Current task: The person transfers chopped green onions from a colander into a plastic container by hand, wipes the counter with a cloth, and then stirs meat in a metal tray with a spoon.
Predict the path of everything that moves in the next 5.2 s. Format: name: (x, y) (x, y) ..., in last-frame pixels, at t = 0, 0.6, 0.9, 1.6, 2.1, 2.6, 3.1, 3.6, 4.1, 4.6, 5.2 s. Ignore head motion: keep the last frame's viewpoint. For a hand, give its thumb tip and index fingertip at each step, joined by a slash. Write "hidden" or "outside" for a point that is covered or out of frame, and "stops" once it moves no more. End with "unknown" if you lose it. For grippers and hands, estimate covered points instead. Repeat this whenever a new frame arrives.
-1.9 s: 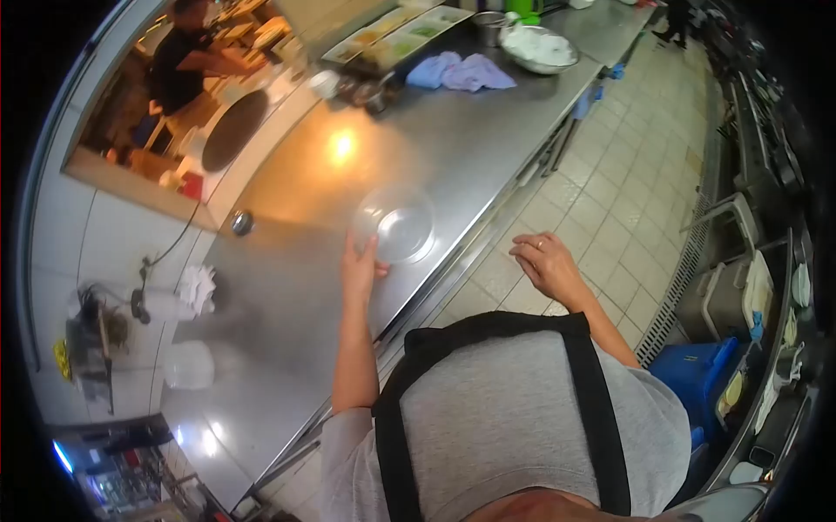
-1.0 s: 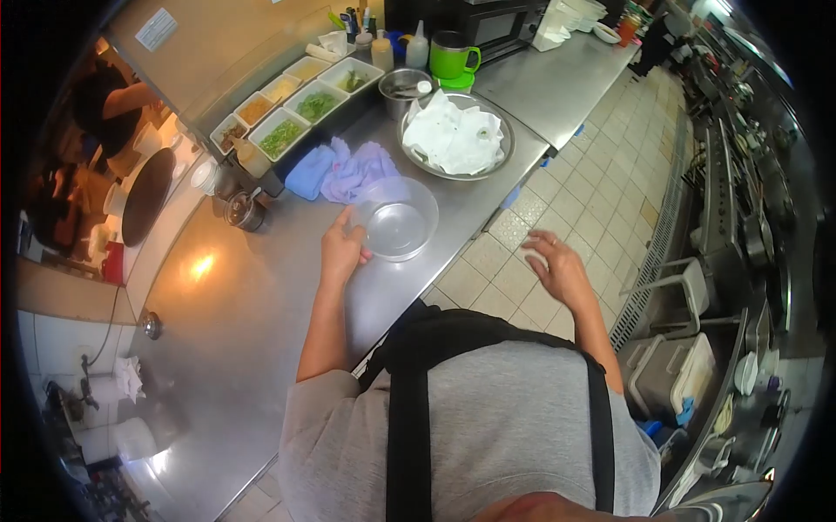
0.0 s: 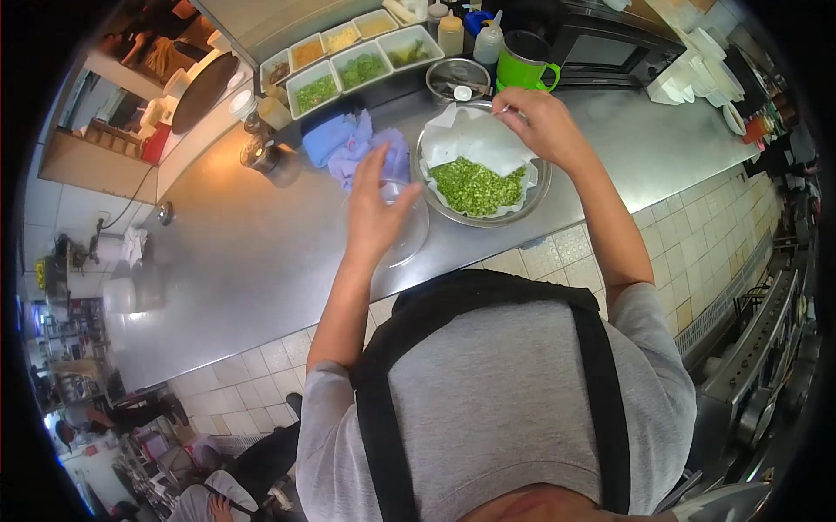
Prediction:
white paper towel: (475, 137) (457, 127) (427, 150) (570, 213) (626, 255) (601, 248) (434, 231) (372, 238) (389, 225) (399, 218) (368, 219)
white paper towel: (520, 192) (520, 192) (520, 192) (520, 192) (520, 192) (520, 192) (520, 192) (520, 192) (520, 192) (520, 192) (510, 144)
left hand: (412, 187)/(389, 150) (418, 151)/(420, 140) (377, 167)/(383, 160) (542, 181)/(553, 176) (617, 233)/(628, 224) (591, 207)/(591, 212) (374, 223)/(388, 207) (309, 260)/(325, 252) (382, 253)/(389, 239) (390, 256)/(401, 238) (441, 219)/(443, 207)
right hand: (502, 116)/(501, 109) (516, 101)/(514, 94) (482, 122)/(473, 111) (673, 251)/(673, 231) (582, 311)/(586, 297) (630, 271)/(630, 249) (505, 185)/(488, 184) (411, 189)/(408, 190) (395, 201)/(393, 196) (438, 160)/(441, 160) (519, 135)/(519, 132)

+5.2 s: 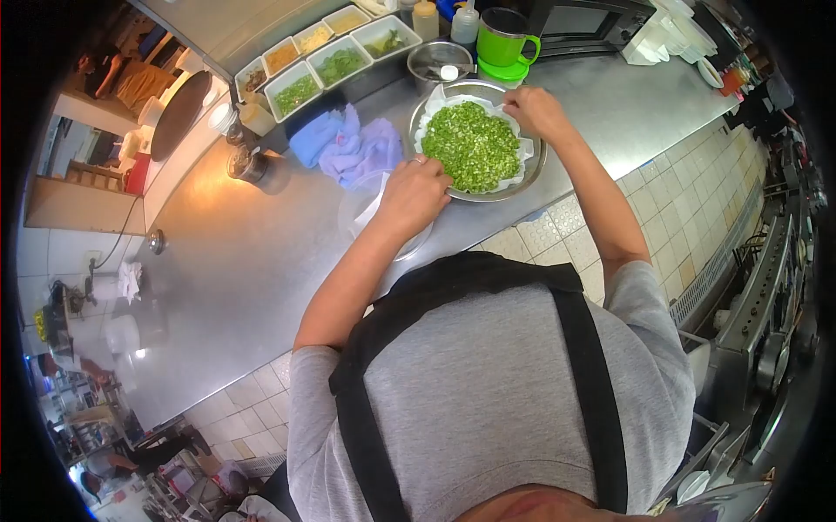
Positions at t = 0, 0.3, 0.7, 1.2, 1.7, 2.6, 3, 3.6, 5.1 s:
white paper towel: (503, 117) (501, 110) (499, 102) (503, 99) (500, 88) (483, 112) (450, 120) (408, 156) (361, 190)
right hand: (510, 108)/(509, 105) (509, 99)/(511, 94) (513, 81)/(517, 78) (518, 64)/(522, 63) (513, 69)/(513, 59) (524, 100)/(514, 93) (507, 106)/(499, 104) (479, 113)/(470, 111) (402, 171)/(395, 164)

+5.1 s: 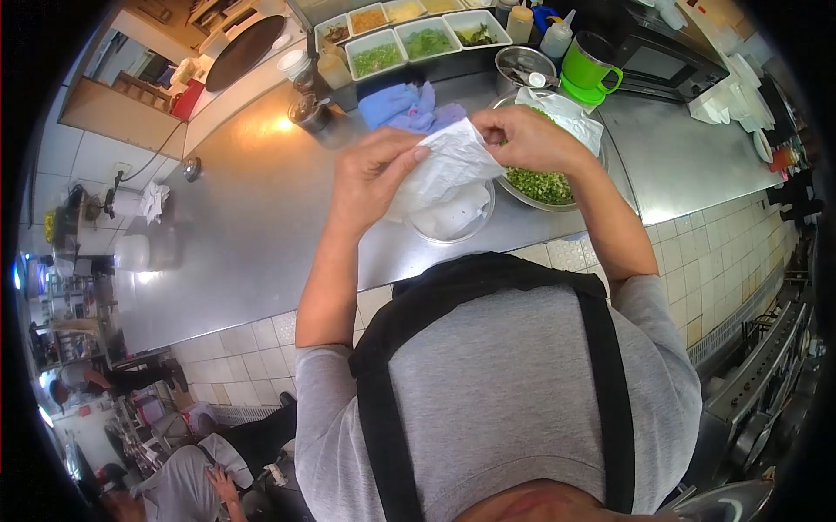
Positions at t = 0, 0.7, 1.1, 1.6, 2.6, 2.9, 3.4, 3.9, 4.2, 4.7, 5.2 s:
white paper towel: (448, 162) (438, 192) (438, 212) (440, 202) (464, 184) (478, 177) stops
left hand: (423, 154)/(426, 144) (417, 190)/(392, 148) (430, 201)/(430, 186) (438, 219)/(445, 204) (439, 207)/(442, 196) (443, 202)/(450, 185) (440, 191)/(444, 174) (410, 188)/(405, 170) (410, 185)/(407, 169) (404, 185)/(403, 169) (404, 180)/(404, 165)
right hand: (483, 157)/(478, 149) (457, 164)/(447, 111) (441, 176)/(439, 165) (450, 190)/(455, 185) (473, 237)/(475, 236) (467, 235)/(463, 232) (586, 124)/(592, 114) (592, 123)/(601, 120) (595, 127)/(593, 113) (585, 122)/(587, 115) (598, 102)/(604, 99)

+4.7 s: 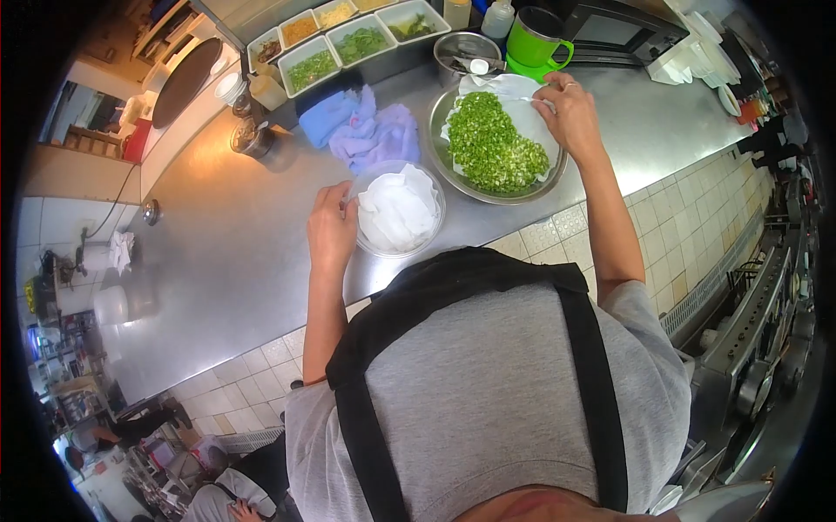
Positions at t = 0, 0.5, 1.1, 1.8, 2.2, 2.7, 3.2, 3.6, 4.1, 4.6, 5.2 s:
white paper towel: (522, 106) (522, 101) (525, 92) (529, 119) (513, 126) (510, 82) (522, 88) (487, 109) (378, 211) stops
left hand: (352, 203)/(349, 186) (351, 198)/(349, 182) (356, 193)/(354, 177) (475, 90)/(472, 75) (486, 88)/(495, 70) (496, 173)/(496, 161) (490, 91)/(485, 86) (422, 97)/(425, 92) (303, 187)/(325, 183) (347, 202)/(356, 192) (352, 213)/(369, 201)
right hand: (537, 104)/(538, 97) (548, 83)/(554, 78) (556, 72)/(560, 64) (594, 92)/(593, 83) (538, 117)/(526, 94) (559, 94)/(552, 74) (568, 94)/(558, 77) (548, 88)/(538, 77) (452, 149)/(430, 165) (441, 200)/(433, 198) (413, 236)/(398, 236)

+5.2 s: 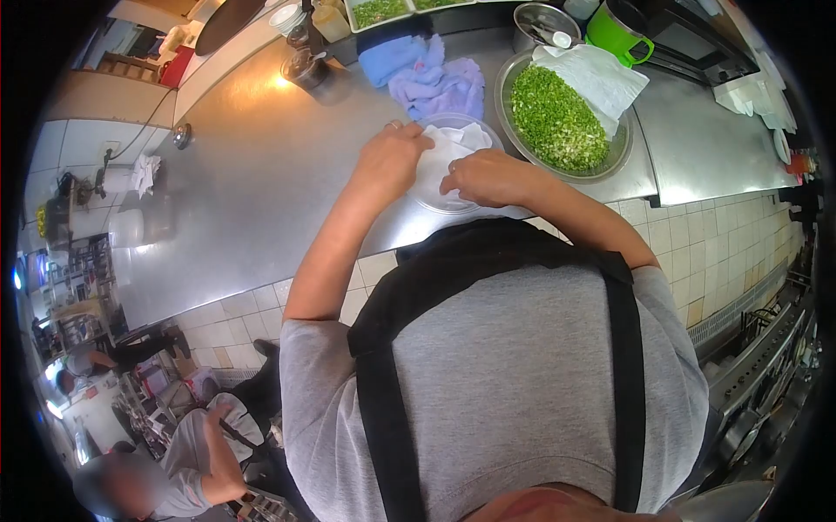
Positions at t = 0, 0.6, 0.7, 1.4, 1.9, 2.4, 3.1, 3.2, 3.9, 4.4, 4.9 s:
metal colander: (564, 115) (564, 115) (564, 115) (568, 121) (505, 85) (470, 91) (453, 79) (452, 79) (450, 66) (426, 49) (426, 45)
chopped green onions: (556, 120) (556, 120) (556, 120) (564, 122) (510, 92) (461, 96) (442, 79) (445, 83) (455, 73) (406, 66) (400, 71)
white paper towel: (444, 157) (457, 145) (461, 148) (463, 184) stops
white paper towel: (598, 80) (598, 80) (598, 80) (598, 80) (558, 17) (454, 17) outside (588, 4) (569, 99) stops
left hand: (407, 155)/(427, 147) (435, 178)/(438, 174) (435, 181)/(437, 177) (415, 151)/(409, 123) (444, 107)/(446, 93) (409, 124)/(423, 119) (391, 115)/(404, 106) (391, 114)/(403, 107) (380, 105)/(391, 90) (349, 91)/(365, 72) (349, 93)/(369, 70)
right hand: (466, 192)/(449, 189) (463, 202)/(464, 204) (465, 203)/(469, 204) (617, 155)/(613, 153) (590, 108)/(582, 93) outside outside (678, 10)/outside (618, 108)/(621, 90) (494, 52)/(486, 39) (481, 85)/(462, 58)

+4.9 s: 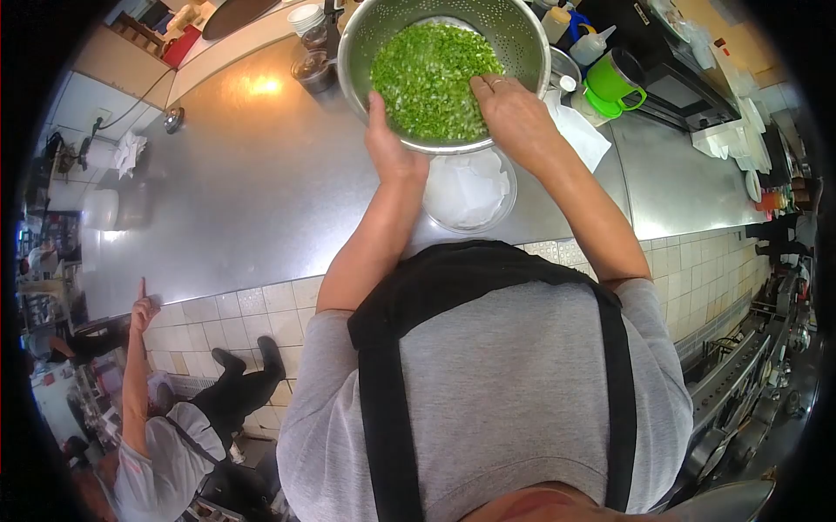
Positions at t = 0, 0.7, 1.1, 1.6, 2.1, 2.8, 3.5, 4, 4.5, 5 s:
metal colander: (443, 65) (441, 67) (445, 67) (451, 69) (455, 72) stops
chopped green onions: (435, 82) (428, 87) (433, 88) (436, 88) (436, 96) (434, 102) (433, 99) (432, 106) (430, 100) (431, 115)
left hand: (371, 96)/(390, 78) (371, 96)/(391, 82) (380, 97)/(392, 83) (390, 101)/(402, 85) stops
right hand: (494, 109)/(481, 82) (483, 108)/(477, 99) (464, 133)/(455, 111) (481, 119)/(472, 98) (475, 135)/(462, 119) (466, 155)/(452, 134) (479, 102)/(466, 81) (464, 147)/(447, 124) (442, 148)/(425, 133) (473, 126)/(454, 104)

